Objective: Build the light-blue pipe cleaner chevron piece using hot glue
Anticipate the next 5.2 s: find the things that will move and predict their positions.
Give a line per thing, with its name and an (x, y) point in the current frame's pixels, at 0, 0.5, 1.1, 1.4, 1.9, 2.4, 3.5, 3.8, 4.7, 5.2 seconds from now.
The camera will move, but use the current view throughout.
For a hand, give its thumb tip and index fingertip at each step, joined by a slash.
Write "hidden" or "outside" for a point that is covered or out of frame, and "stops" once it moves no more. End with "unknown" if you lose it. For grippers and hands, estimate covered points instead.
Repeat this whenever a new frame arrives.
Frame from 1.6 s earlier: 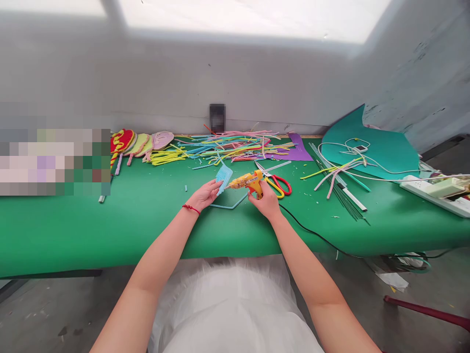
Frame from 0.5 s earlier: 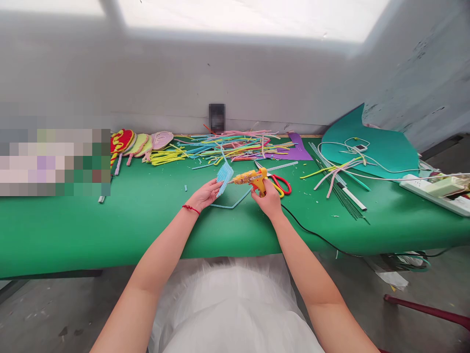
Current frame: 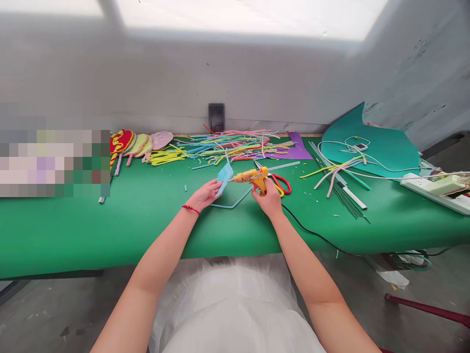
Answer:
light-blue pipe cleaner chevron piece: (225, 176) (226, 177) (226, 177) (227, 178) (231, 182) (234, 185) (228, 176) stops
yellow hot glue gun: (255, 177) (257, 176) (261, 173) (262, 173) (266, 172) (259, 179) (258, 175) (258, 175) (260, 174) (262, 173)
left hand: (223, 184)/(223, 180) (224, 184)/(225, 181) (226, 185)/(225, 182) (227, 186)/(227, 184) (229, 190)/(230, 188) (232, 193)/(233, 191) (226, 183)/(226, 182) stops

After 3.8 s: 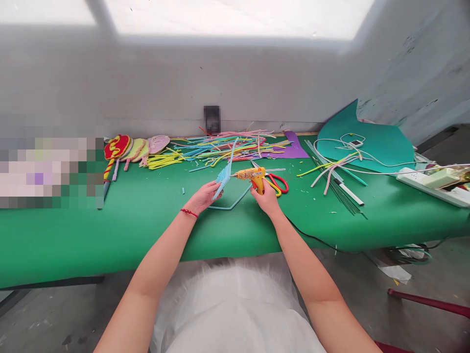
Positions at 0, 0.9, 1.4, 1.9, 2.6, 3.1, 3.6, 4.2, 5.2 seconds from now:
light-blue pipe cleaner chevron piece: (224, 177) (226, 178) (227, 179) (228, 180) (229, 181) (229, 181) (225, 181) (223, 185) (226, 197)
yellow hot glue gun: (253, 176) (256, 174) (258, 174) (260, 174) (262, 173) (263, 173) (289, 171) (293, 179) (293, 179)
left hand: (223, 185)/(223, 183) (224, 186)/(225, 184) (225, 187)/(225, 186) (226, 188)/(226, 188) (227, 188)/(226, 189) (227, 189)/(226, 190) (222, 186)/(220, 183) (219, 187)/(216, 189) (223, 197)/(221, 194)
right hand: (251, 188)/(255, 187) (253, 187)/(257, 187) (254, 187)/(258, 186) (256, 186)/(259, 185) (258, 185)/(260, 185) (258, 184)/(260, 184) (279, 179)/(291, 182) (258, 188)/(256, 186) (241, 203)/(240, 203)

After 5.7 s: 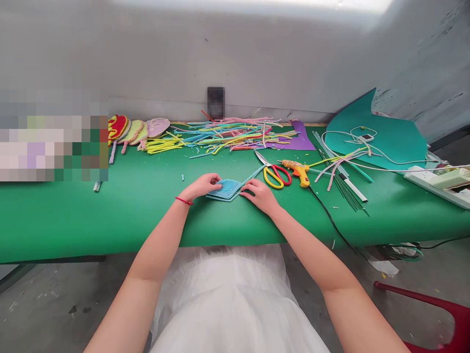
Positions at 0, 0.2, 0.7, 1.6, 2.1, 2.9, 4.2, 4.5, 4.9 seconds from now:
light-blue pipe cleaner chevron piece: (227, 188) (227, 187) (220, 177) (222, 188) stops
left hand: (224, 188)/(221, 185) (223, 187)/(221, 184) (216, 177)/(214, 176) (218, 186)/(216, 184) (218, 187)/(217, 185) (202, 183)/(203, 184) (201, 196)/(204, 195) (200, 195)/(202, 194) (202, 196)/(206, 197)
right hand: (241, 193)/(241, 192) (241, 193)/(240, 192) (238, 193)/(236, 195) (236, 193)/(234, 196) (236, 193)/(234, 196) (237, 194)/(234, 194) (223, 207)/(215, 204) stops

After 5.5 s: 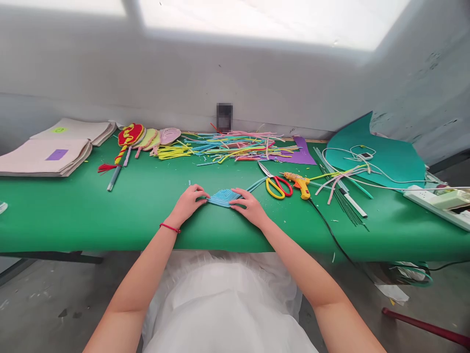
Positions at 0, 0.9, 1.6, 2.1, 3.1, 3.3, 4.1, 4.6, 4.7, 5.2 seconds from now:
light-blue pipe cleaner chevron piece: (223, 197) (225, 197) (235, 196) stops
left hand: (206, 199)/(210, 200) (214, 202)/(218, 201) (236, 203)/(237, 202) (231, 204)/(232, 201) (231, 202)/(232, 202) (231, 202)/(232, 202) (230, 197)/(231, 198) (232, 206)/(235, 199) stops
right hand: (232, 206)/(229, 204) (234, 201)/(231, 201) (247, 192)/(243, 189) (244, 198)/(242, 197) (242, 198)/(242, 198) (242, 198)/(242, 198) (247, 195)/(245, 194) (269, 189)/(267, 177) (269, 188)/(266, 177) (272, 183)/(266, 177)

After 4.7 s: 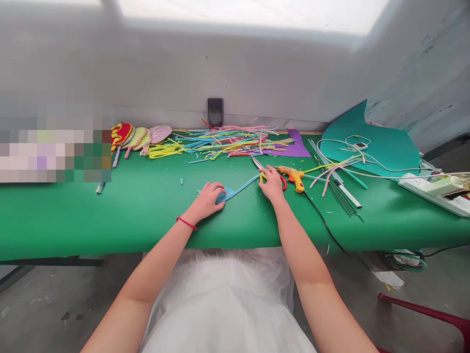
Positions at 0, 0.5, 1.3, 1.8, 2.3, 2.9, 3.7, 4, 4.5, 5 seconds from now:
left hand: (223, 202)/(227, 196) (224, 202)/(227, 196) (217, 191)/(223, 193) (221, 202)/(225, 192) (220, 201)/(220, 198) stops
right hand: (263, 183)/(259, 172) (265, 178)/(259, 172) (237, 191)/(236, 193) stops

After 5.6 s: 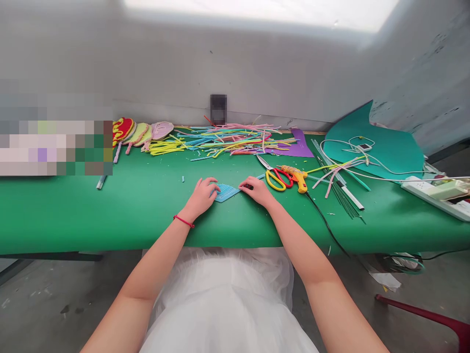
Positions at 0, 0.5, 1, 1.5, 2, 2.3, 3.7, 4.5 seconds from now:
light-blue pipe cleaner chevron piece: (226, 192) (221, 192) (221, 192) (222, 194) (220, 187) (225, 192) (230, 178) (230, 180)
left hand: (214, 191)/(219, 193) (203, 187)/(203, 185) (204, 183)/(205, 185) (212, 190)/(210, 190) (210, 184)/(208, 184) (215, 186)/(214, 186) (214, 179)/(211, 177) (214, 181)/(212, 180)
right hand: (240, 187)/(240, 189) (241, 188)/(240, 189) (241, 190)/(239, 189) (240, 188)/(240, 188) (244, 177)/(244, 182) (241, 183)/(240, 185) (252, 174)/(251, 177) (251, 175)/(250, 178)

